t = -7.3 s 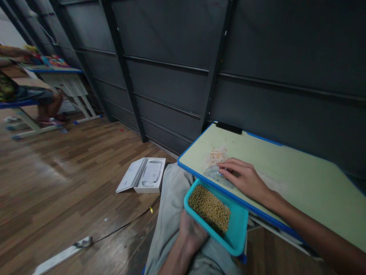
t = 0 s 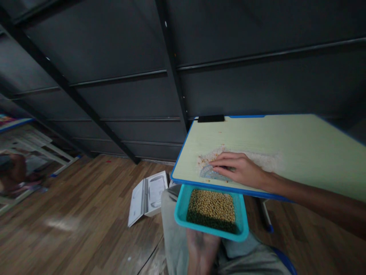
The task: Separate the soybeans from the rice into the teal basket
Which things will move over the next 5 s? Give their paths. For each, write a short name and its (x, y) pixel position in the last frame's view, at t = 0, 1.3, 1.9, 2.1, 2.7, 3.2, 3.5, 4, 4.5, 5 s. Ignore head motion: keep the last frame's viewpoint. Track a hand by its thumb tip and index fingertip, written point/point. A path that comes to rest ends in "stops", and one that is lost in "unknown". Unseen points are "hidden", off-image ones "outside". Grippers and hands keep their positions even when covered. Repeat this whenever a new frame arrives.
teal plastic basket: (212, 211) (210, 205) (210, 203) (210, 202) (213, 203) (217, 205) (214, 205) (213, 206) (223, 206) (219, 206)
clear plastic protractor: (212, 172) (213, 162) (236, 125) (239, 117) (231, 117) (234, 122) (223, 127) (229, 140) (227, 142) (230, 139)
left hand: (200, 208)/(202, 194) (196, 206)/(202, 195) (196, 205)/(200, 193) (197, 205)/(199, 191) (201, 203)/(203, 190) (200, 203)/(203, 194) (199, 205)/(203, 193) (201, 213)/(203, 199) (209, 210)/(210, 198) (203, 208)/(204, 196)
right hand: (216, 170)/(207, 167) (213, 160)/(208, 159) (237, 123)/(233, 120) (244, 114)/(240, 113) (233, 115)/(229, 115) (236, 120)/(232, 120) (227, 126)/(223, 126) (233, 138)/(228, 140) (232, 139)/(224, 140) (233, 136)/(225, 133)

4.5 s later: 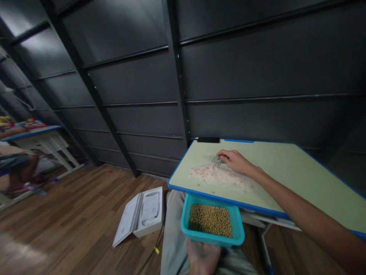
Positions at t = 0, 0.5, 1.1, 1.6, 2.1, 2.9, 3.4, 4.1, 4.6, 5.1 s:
teal plastic basket: (212, 221) (208, 219) (203, 217) (198, 214) (199, 214) (201, 214) stops
clear plastic protractor: (218, 160) (220, 157) (196, 160) (190, 168) (194, 171) (194, 175) (193, 177) (192, 180) (192, 182) (192, 184)
left hand: (198, 224)/(201, 211) (192, 219)/(195, 208) (187, 220)/(192, 209) (182, 216)/(190, 205) stops
right hand: (222, 157)/(216, 157) (222, 154)/(217, 152) (197, 156)/(193, 155) (193, 163)/(188, 165) (195, 166)/(191, 168) (196, 169)/(191, 171) (195, 171)/(190, 172) (192, 174)/(189, 174) (191, 177)/(188, 178) (190, 180)/(188, 180)

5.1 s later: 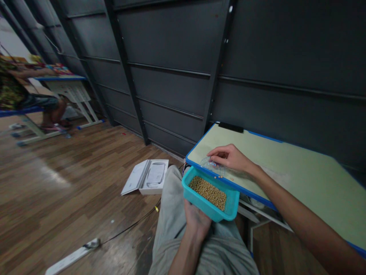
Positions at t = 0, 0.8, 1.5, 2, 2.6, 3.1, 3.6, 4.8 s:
clear plastic protractor: (210, 164) (217, 152) (216, 153) (213, 155) (212, 158) (210, 161) (211, 162) (224, 145)
right hand: (211, 159)/(207, 159) (219, 148)/(213, 146) (218, 148)/(212, 147) (215, 151)/(210, 150) (213, 153)/(208, 152) (211, 156)/(206, 155) (211, 156)/(206, 156) (226, 141)/(220, 140)

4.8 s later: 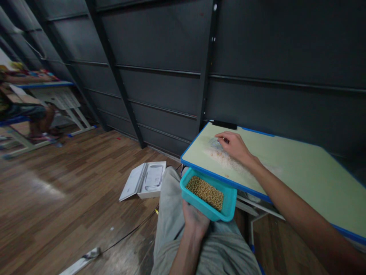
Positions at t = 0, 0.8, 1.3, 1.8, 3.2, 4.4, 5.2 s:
clear plastic protractor: (218, 144) (211, 149) (209, 151) (206, 153) (204, 155) (202, 159) (201, 160)
right hand: (220, 139)/(214, 138) (213, 144)/(206, 144) (210, 147)/(203, 147) (208, 149)/(201, 149) (205, 150)/(199, 149) (202, 154)/(195, 154) (201, 155)/(195, 155)

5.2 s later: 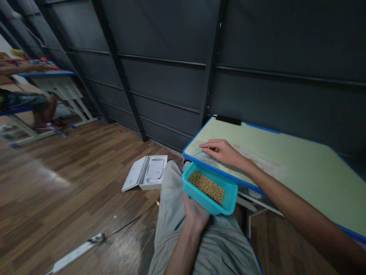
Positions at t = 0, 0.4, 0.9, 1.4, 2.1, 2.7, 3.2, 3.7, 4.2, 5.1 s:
clear plastic protractor: (204, 155) (206, 150) (209, 148) (206, 150) (204, 153) (211, 146) (209, 148) (206, 152) (203, 155) (208, 156)
right hand: (204, 150)/(197, 149) (208, 145)/(202, 143) (210, 142)/(204, 141) (207, 145)/(201, 143) (205, 148)/(199, 147) (211, 140)/(206, 139) (209, 143)/(204, 142) (207, 146)/(200, 145) (204, 150)/(198, 149) (209, 151)/(204, 150)

